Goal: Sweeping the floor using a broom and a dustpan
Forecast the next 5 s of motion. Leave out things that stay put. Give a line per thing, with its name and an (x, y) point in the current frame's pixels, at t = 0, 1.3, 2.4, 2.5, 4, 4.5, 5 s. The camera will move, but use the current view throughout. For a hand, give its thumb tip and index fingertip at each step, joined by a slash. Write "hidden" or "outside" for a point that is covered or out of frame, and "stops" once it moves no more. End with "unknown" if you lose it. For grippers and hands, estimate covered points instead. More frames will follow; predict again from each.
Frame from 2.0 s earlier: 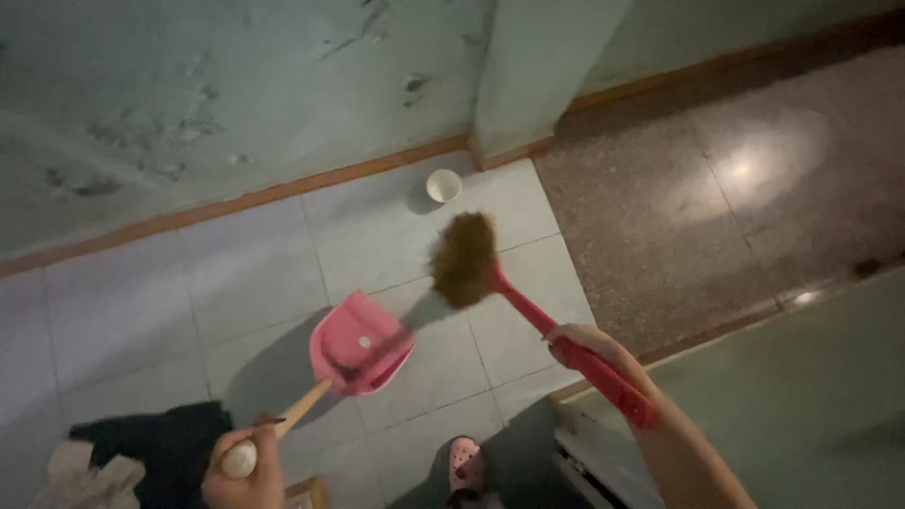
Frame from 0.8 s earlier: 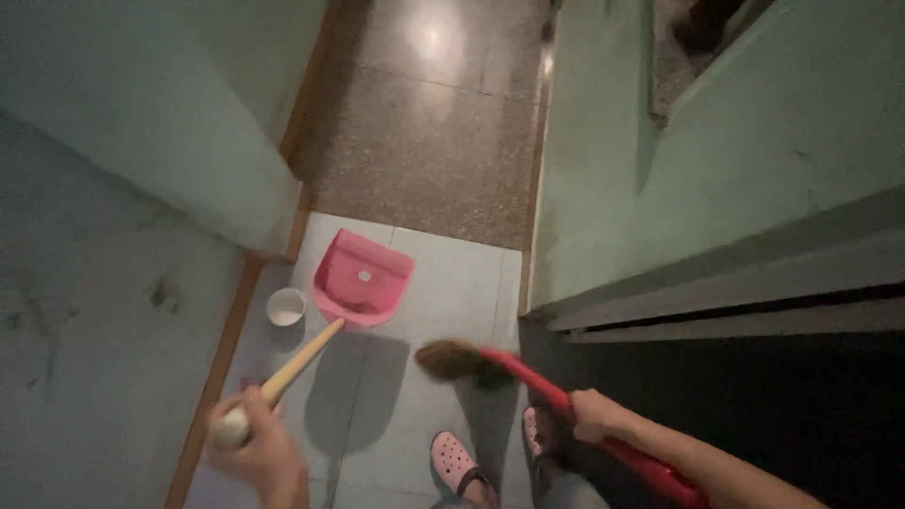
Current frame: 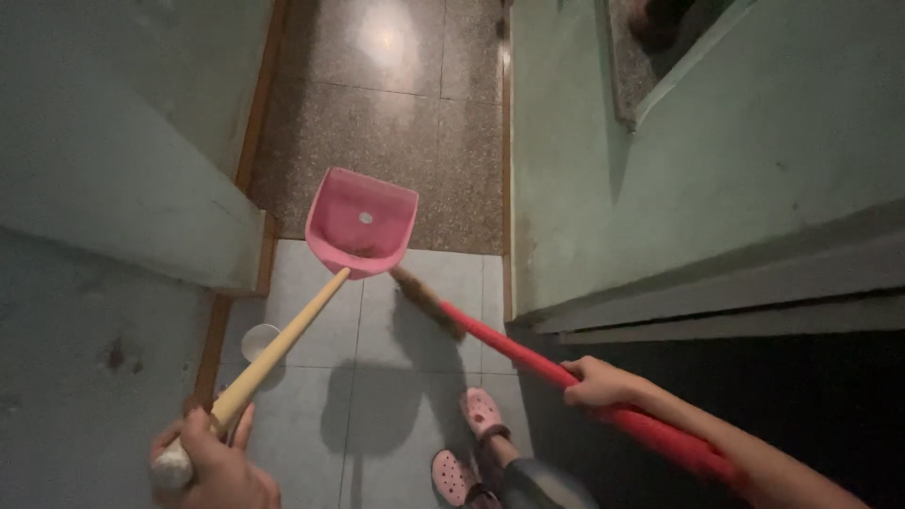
pink dustpan with long wooden handle: (362, 230) (347, 141) (293, 163) (286, 148) outside outside outside
straw broom with red handle: (516, 353) (484, 257) (439, 237) (438, 266) (402, 200) (367, 200) (368, 122)
left hand: (189, 411)/(202, 427) (182, 330)/(174, 337) (138, 362)/(159, 380) (128, 343)/(157, 364) (121, 33)/(116, 58) outside/(82, 13) outside
right hand: (568, 399)/(555, 386) (518, 310)/(507, 298) (468, 276)/(461, 263) (472, 296)/(460, 280) (432, 229)/(437, 221) (388, 229)/(387, 232) (382, 153)/(384, 154)

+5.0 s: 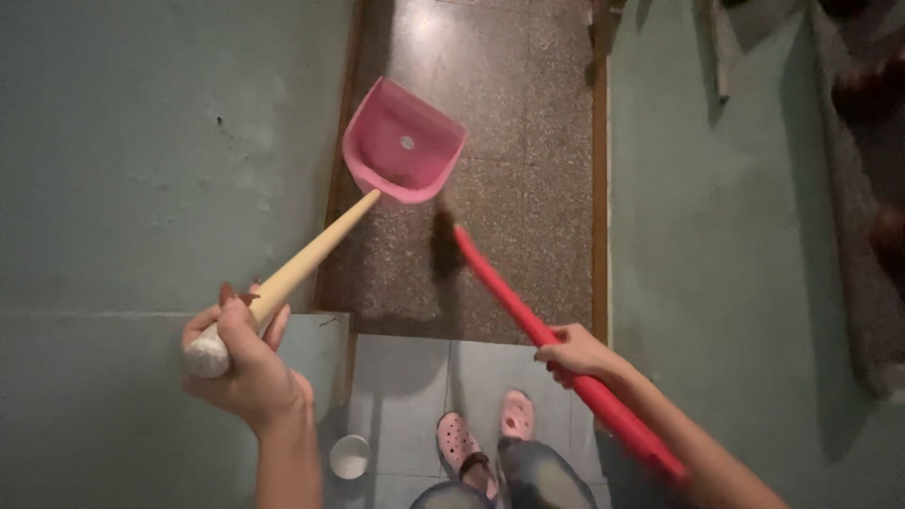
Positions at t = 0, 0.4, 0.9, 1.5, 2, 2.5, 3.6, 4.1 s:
pink dustpan with long wooden handle: (402, 151) (396, 104) (421, 61) (456, 165) (477, 199) (476, 206) (465, 213) (464, 217)
straw broom with red handle: (516, 308) (415, 335) (504, 242) (655, 175) (603, 213) (576, 273) (597, 257) (551, 294)
left hand: (232, 301)/(239, 316) (220, 267)/(237, 292) (252, 207)/(256, 215) (341, 204)/(339, 210) (408, 210)/(410, 221) (410, 211)/(412, 224) (418, 218)/(420, 225) (426, 223)/(424, 230)
right hand: (538, 357)/(536, 352) (436, 373)/(436, 369) (523, 276)/(519, 277) (684, 232)/(680, 230) (607, 249)/(606, 250) (628, 338)/(605, 309) (646, 331)/(639, 291) (587, 362)/(571, 327)

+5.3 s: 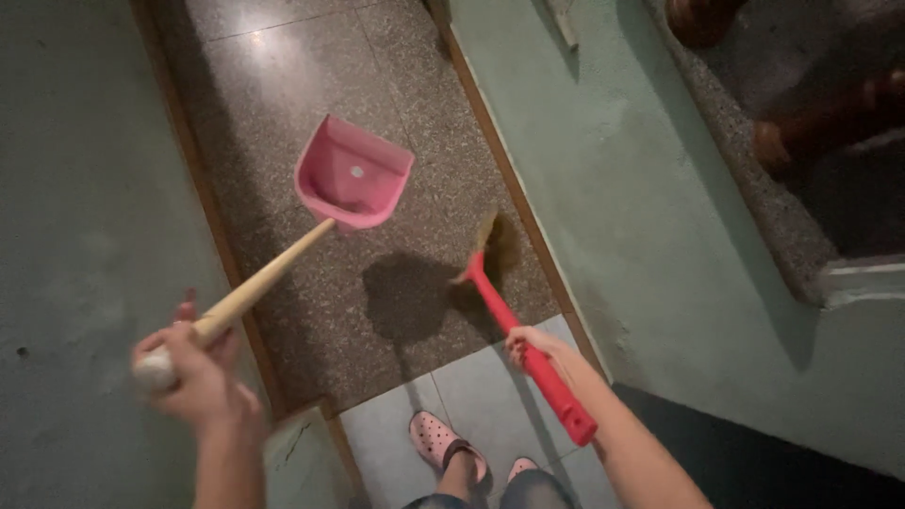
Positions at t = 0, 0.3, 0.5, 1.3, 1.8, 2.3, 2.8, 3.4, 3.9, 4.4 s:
pink dustpan with long wooden handle: (353, 181) (322, 165) (310, 169) (318, 189) (293, 188) (284, 161) (215, 149) (183, 144) (174, 102) (123, 43)
straw broom with red handle: (503, 314) (528, 280) (561, 292) (512, 313) (580, 313) (490, 350) (470, 268) (406, 394) (411, 192) (385, 259)
left hand: (180, 324)/(173, 335) (117, 324)/(118, 338) (130, 313)/(124, 321) (112, 351)/(116, 359) (67, 367)/(75, 381) (47, 365)/(62, 360) outside (14, 458)/(31, 468) (79, 405)/(79, 409) (31, 360)/(35, 370)
right hand: (505, 346)/(522, 342) (547, 328)/(550, 328) (586, 350)/(583, 354) (512, 331)/(528, 331) (614, 360)/(625, 371) (512, 400)/(493, 372) (495, 315)/(512, 311) (457, 411)/(433, 387) (445, 215)/(430, 204) (476, 274)/(436, 270)

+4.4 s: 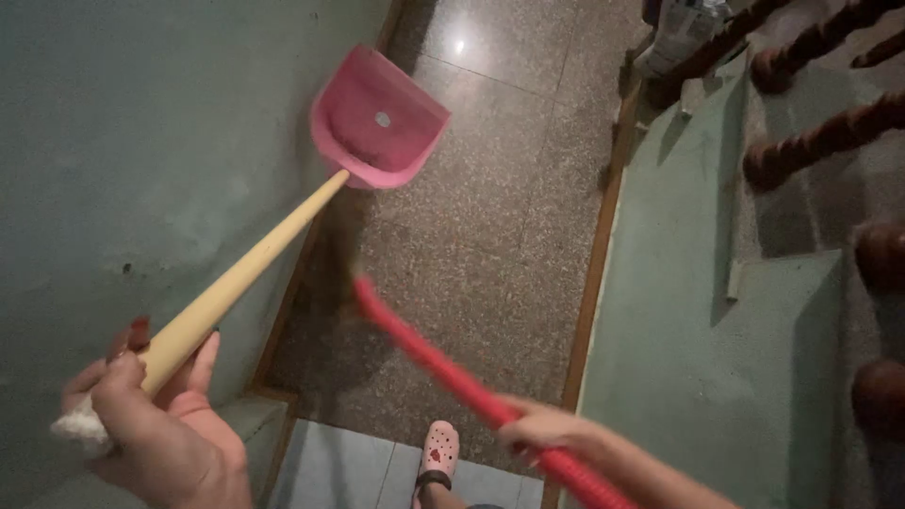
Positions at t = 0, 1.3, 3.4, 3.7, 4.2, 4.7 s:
pink dustpan with long wooden handle: (378, 129) (363, 131) (450, 55) (431, 39) (427, 33) (419, 61)
straw broom with red handle: (438, 365) (428, 398) hidden (453, 300) (509, 236) (601, 322)
left hand: (125, 363)/(121, 364) (73, 398)/(60, 392) (283, 79)/(279, 87) (259, 70)/(258, 75) (232, 51)/(238, 60) (278, 82)/(276, 94)

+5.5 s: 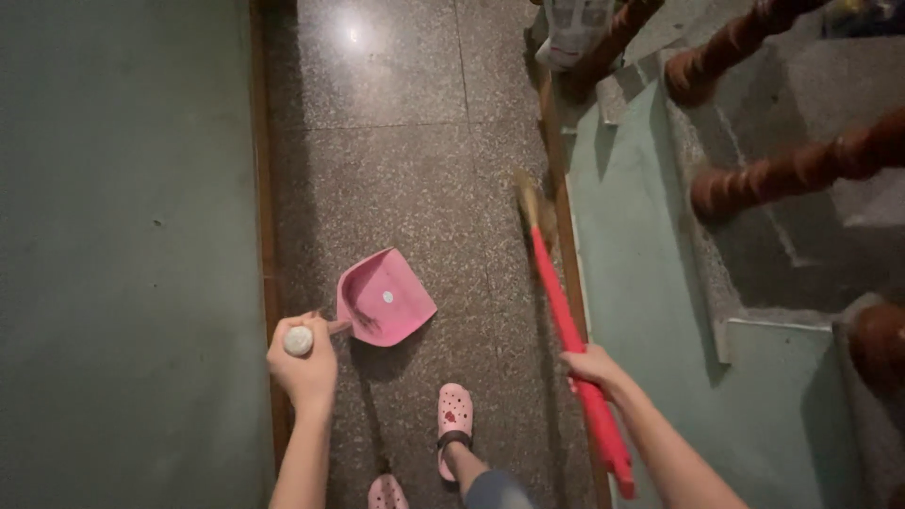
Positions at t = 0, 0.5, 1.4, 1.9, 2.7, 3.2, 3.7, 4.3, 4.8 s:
pink dustpan with long wooden handle: (382, 301) (387, 303) (388, 282) (379, 237) (379, 253) (370, 257) (365, 255) (294, 135) (261, 78)
straw broom with red handle: (560, 308) (537, 352) (546, 314) (558, 179) (540, 293) (499, 305) (566, 294) (414, 445) (446, 301)
left hand: (314, 322)/(318, 325) (305, 336)/(308, 343) (309, 327)/(311, 331) (315, 267)/(318, 274) (314, 256)/(315, 266) (319, 254)/(319, 262) (265, 291)/(270, 304) (82, 370)/(88, 374) (7, 419)/(23, 413)
right hand: (552, 372)/(558, 373) (604, 434)/(589, 417) (611, 398)/(602, 376) (563, 221)/(572, 226) (627, 365)/(610, 334) (544, 357)/(537, 351) (607, 369)/(598, 371) (510, 495)/(495, 482) (480, 336)/(469, 317)

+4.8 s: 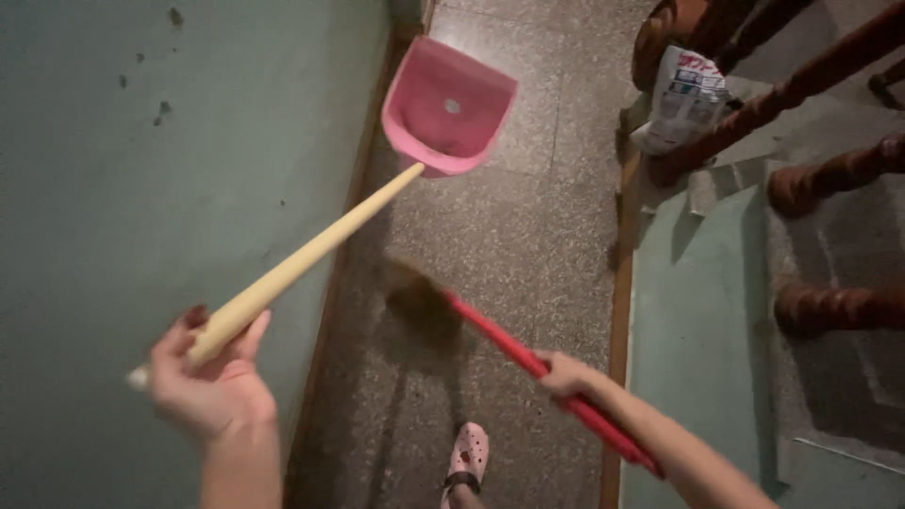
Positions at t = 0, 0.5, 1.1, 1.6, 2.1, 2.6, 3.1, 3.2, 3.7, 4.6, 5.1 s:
pink dustpan with long wooden handle: (447, 116) (426, 70) (410, 91) (407, 85) (421, 81) (434, 76) (477, 100) (504, 104) (609, 45) (542, 11) (520, 8)
straw broom with red handle: (506, 342) (533, 305) (519, 386) (553, 276) (453, 446) (472, 373) (597, 319) (639, 377) outside (615, 336) (556, 368)
left hand: (183, 336)/(192, 334) (153, 314)/(161, 304) (146, 312)/(155, 301) (137, 317)/(149, 303) (134, 309)/(143, 297) (160, 273)/(164, 272) (253, 235)/(249, 241) (295, 191)/(291, 202) (360, 53)/(359, 60) (339, 13)/(333, 19) (311, 2)/(312, 7)
right hand: (533, 384)/(523, 363) (567, 357)/(550, 305) (570, 425)/(539, 398) (581, 317)/(561, 281) (529, 489)/(483, 446) (509, 415)/(492, 396) (635, 376)/(617, 325) (684, 478)/(683, 419) outside (610, 388)/(624, 357) (540, 380)/(538, 387)

